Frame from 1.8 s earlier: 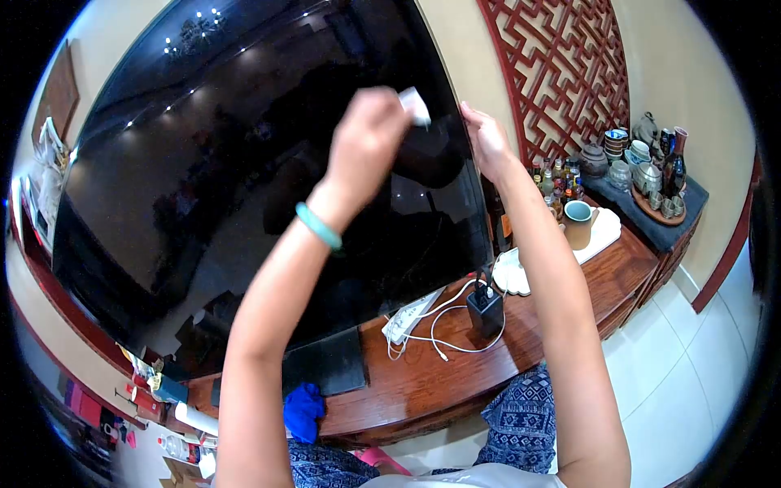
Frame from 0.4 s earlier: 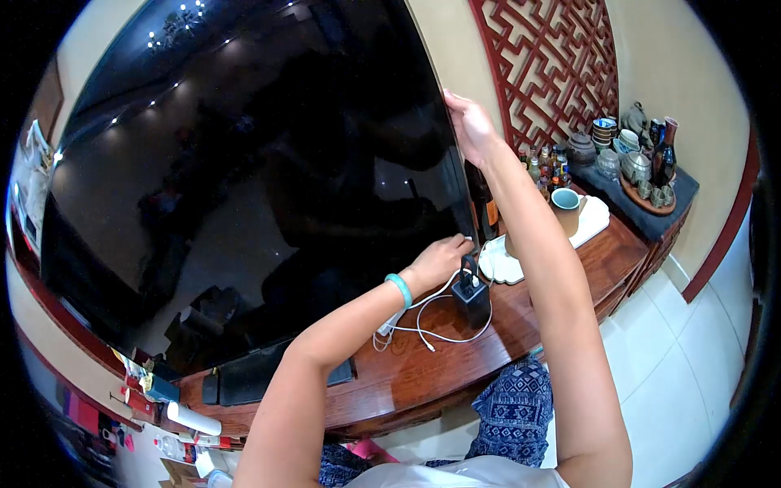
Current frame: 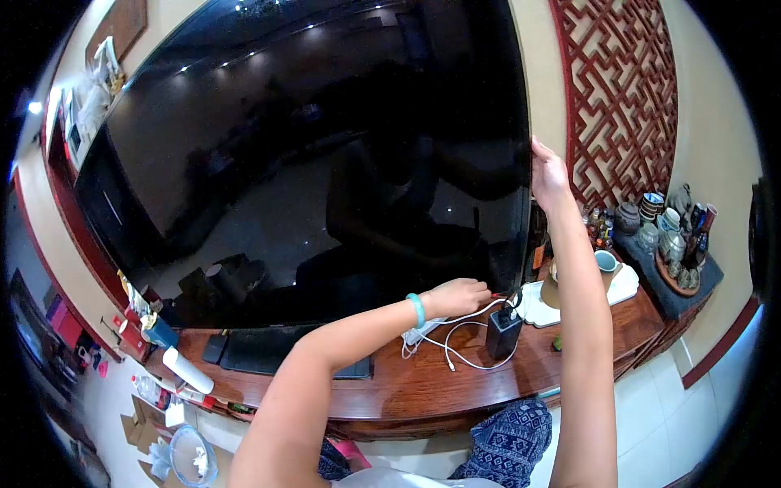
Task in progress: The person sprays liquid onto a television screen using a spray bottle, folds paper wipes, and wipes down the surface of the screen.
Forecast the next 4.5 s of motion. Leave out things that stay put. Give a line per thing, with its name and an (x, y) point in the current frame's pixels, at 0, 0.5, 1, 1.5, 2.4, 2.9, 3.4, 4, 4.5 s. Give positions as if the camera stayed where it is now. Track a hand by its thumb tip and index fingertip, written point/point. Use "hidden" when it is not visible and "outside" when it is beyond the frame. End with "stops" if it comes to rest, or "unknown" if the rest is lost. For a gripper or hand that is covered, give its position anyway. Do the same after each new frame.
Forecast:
small folded white wipe: (438, 295) (355, 312) (331, 145) (384, 288) (404, 205) (422, 256) (429, 287) (374, 348) (367, 365)
left hand: (472, 303)/(475, 296) (347, 313)/(350, 307) (326, 155)/(327, 142) (377, 293)/(380, 285) (392, 207)/(395, 190) (418, 241)/(422, 225) (423, 293)/(428, 283) (365, 335)/(378, 325) (361, 356)/(370, 349)
right hand: (532, 134)/(516, 128) (536, 134)/(520, 129) (537, 135)/(525, 129) (540, 136)/(528, 129) (539, 134)/(525, 128) (538, 132)/(526, 125) (539, 134)/(528, 128) (399, 345)/(395, 329) (371, 375)/(375, 361)

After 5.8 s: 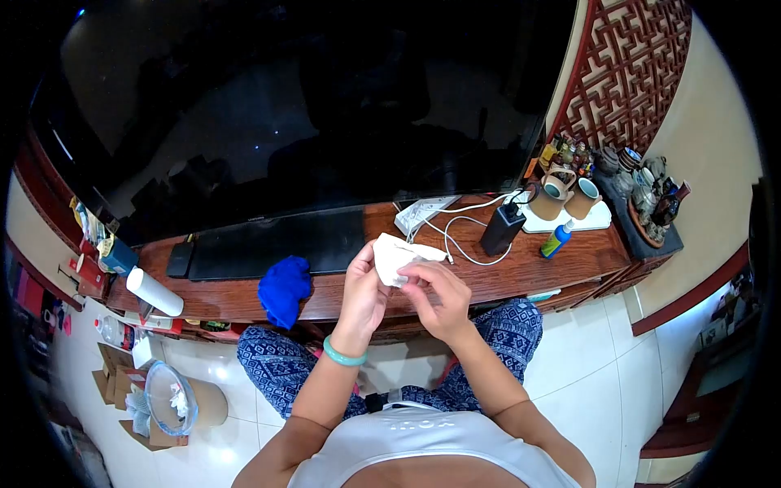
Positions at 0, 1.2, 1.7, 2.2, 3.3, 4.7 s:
small folded white wipe: (400, 259) (406, 292) (326, 178) (229, 48) (249, 187) (322, 199)
left hand: (388, 252)/(391, 235) (396, 279)/(402, 252) (279, 224)/(298, 224) (263, 221)/(287, 215) (265, 223)/(291, 214) (231, 235)/(250, 220)
right hand: (406, 283)/(407, 272) (406, 294)/(406, 281) (334, 195)/(335, 180) (247, 48)/(230, 44) (263, 191)/(252, 184) (334, 203)/(336, 198)

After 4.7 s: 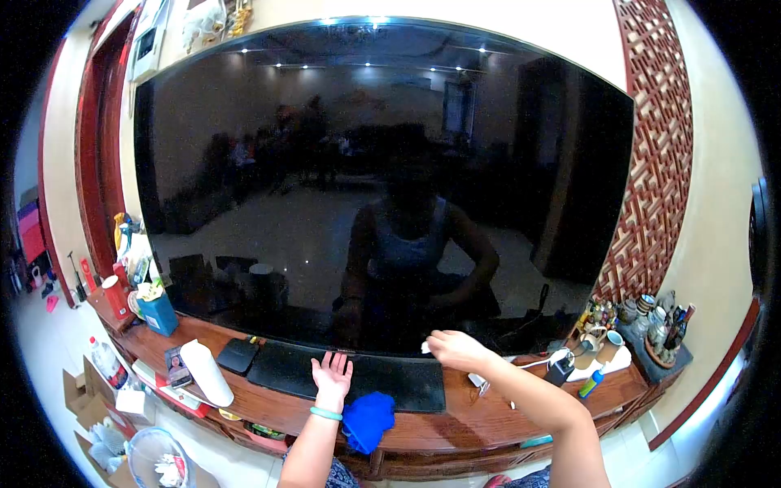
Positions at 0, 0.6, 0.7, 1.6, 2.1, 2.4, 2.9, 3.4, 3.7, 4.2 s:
small folded white wipe: (427, 348) (567, 319) (564, 301) (349, 81) (355, 78) (409, 35) (514, 49) (436, 30) (476, 34) (494, 43)
left hand: (309, 355)/(328, 347) (302, 364)/(309, 363) (301, 362)/(309, 362) (309, 352)/(308, 339) (310, 356)/(307, 335) (312, 356)/(308, 336) (313, 356)/(308, 338) (311, 356)/(305, 342) (311, 357)/(308, 336) (312, 356)/(306, 342)
right hand: (438, 352)/(440, 349) (568, 318)/(568, 300) (564, 298)/(565, 278) (362, 87)/(359, 80) (366, 85)/(364, 79) (410, 41)/(415, 45) (516, 47)/(515, 45) (447, 32)/(444, 28) (477, 34)/(477, 32) (502, 45)/(497, 42)

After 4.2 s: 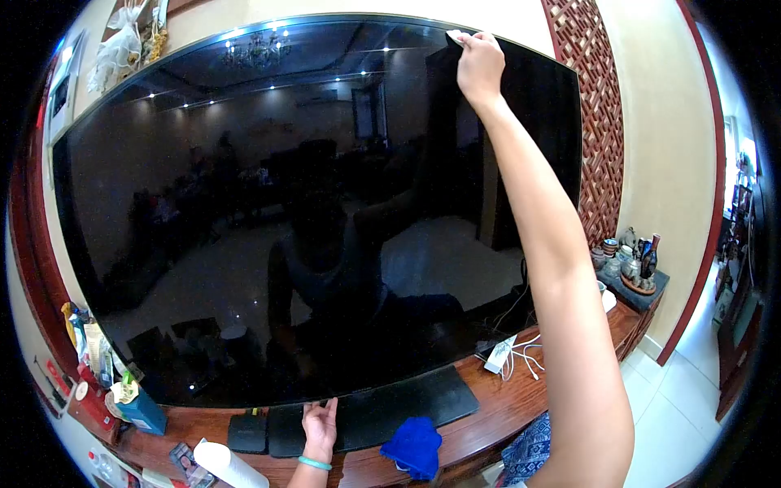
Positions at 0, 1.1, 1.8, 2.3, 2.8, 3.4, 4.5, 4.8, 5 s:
small folded white wipe: (456, 37) (341, 35) (226, 349) (194, 368) (78, 195) (73, 239) (146, 387) (208, 406) (259, 407)
left hand: (326, 407)/(313, 395) (328, 405)/(315, 401) (310, 401)/(295, 397) (293, 402)/(281, 396) (296, 403)/(285, 397) (298, 402)/(284, 394) (302, 402)/(287, 393) (294, 402)/(285, 394) (277, 404)/(276, 394)
right hand: (466, 38)/(459, 35) (350, 39)/(345, 31) (242, 351)/(233, 347) (205, 371)/(204, 366) (85, 194)/(81, 192) (80, 237)/(73, 236) (152, 385)/(153, 383) (220, 406)/(215, 401) (274, 407)/(265, 402)

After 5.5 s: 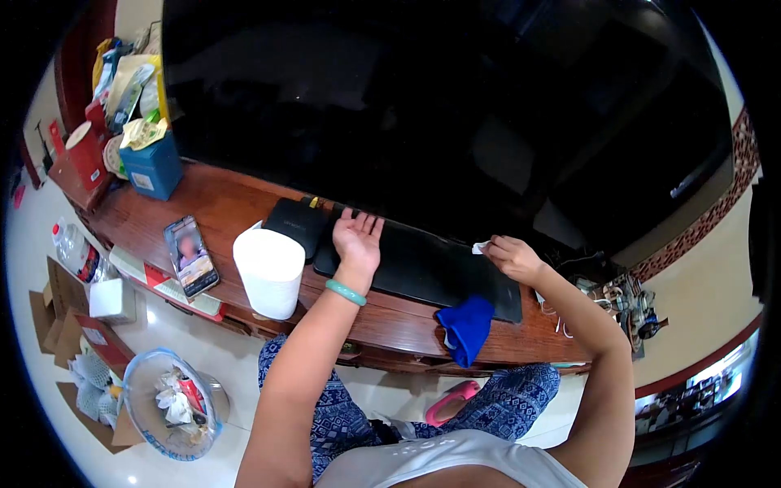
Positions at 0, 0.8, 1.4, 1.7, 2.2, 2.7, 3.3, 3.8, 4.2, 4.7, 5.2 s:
small folded white wipe: (480, 248) (456, 344) hidden hidden hidden hidden hidden hidden hidden hidden hidden
blue and green spray bottle: hidden (602, 332) (602, 332) (602, 332) (610, 333) (609, 321) (547, 311) (527, 293) (527, 247) (516, 202) (518, 201)
left hand: (350, 211)/(347, 200) (452, 338)/(453, 314) (131, 390)/(112, 381) unknown
right hand: (495, 251)/(486, 243) (464, 342)/(445, 326) (589, 328)/(597, 325) unknown

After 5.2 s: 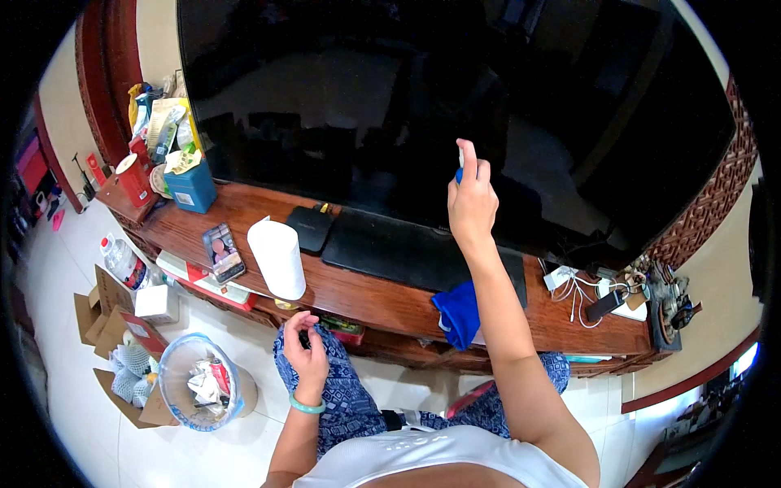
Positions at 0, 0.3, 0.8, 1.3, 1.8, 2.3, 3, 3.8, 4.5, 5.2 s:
blue and green spray bottle: (460, 176) (435, 164) (339, 61) (348, 97) (523, 252) (556, 310) stops
white paper towel roll: (277, 257) (277, 257) (277, 257) (277, 257) (277, 257) (274, 259) (402, 353) (394, 352) (249, 252) (265, 242)
white paper towel sheet: hidden hidden hidden hidden hidden hidden hidden (465, 330) (483, 368) (454, 351)
left hand: (310, 326)/(307, 311) (312, 327)/(308, 311) (304, 330)/(299, 313) (301, 332)/(295, 314) (311, 293)/(251, 272) (304, 261)/(247, 241) (385, 355)/(397, 328) (408, 346)/(386, 316) (267, 244)/(229, 236) (438, 368)/(430, 325)
right hand: (461, 175)/(464, 138) (436, 161)/(432, 117) (356, 63)/(336, 24) (354, 107)/(329, 78) (512, 247)/(541, 225) (550, 303)/(570, 295) (429, 322)/(430, 311) (520, 310)/(513, 306) (494, 338)/(497, 322) (465, 330)/(476, 302)

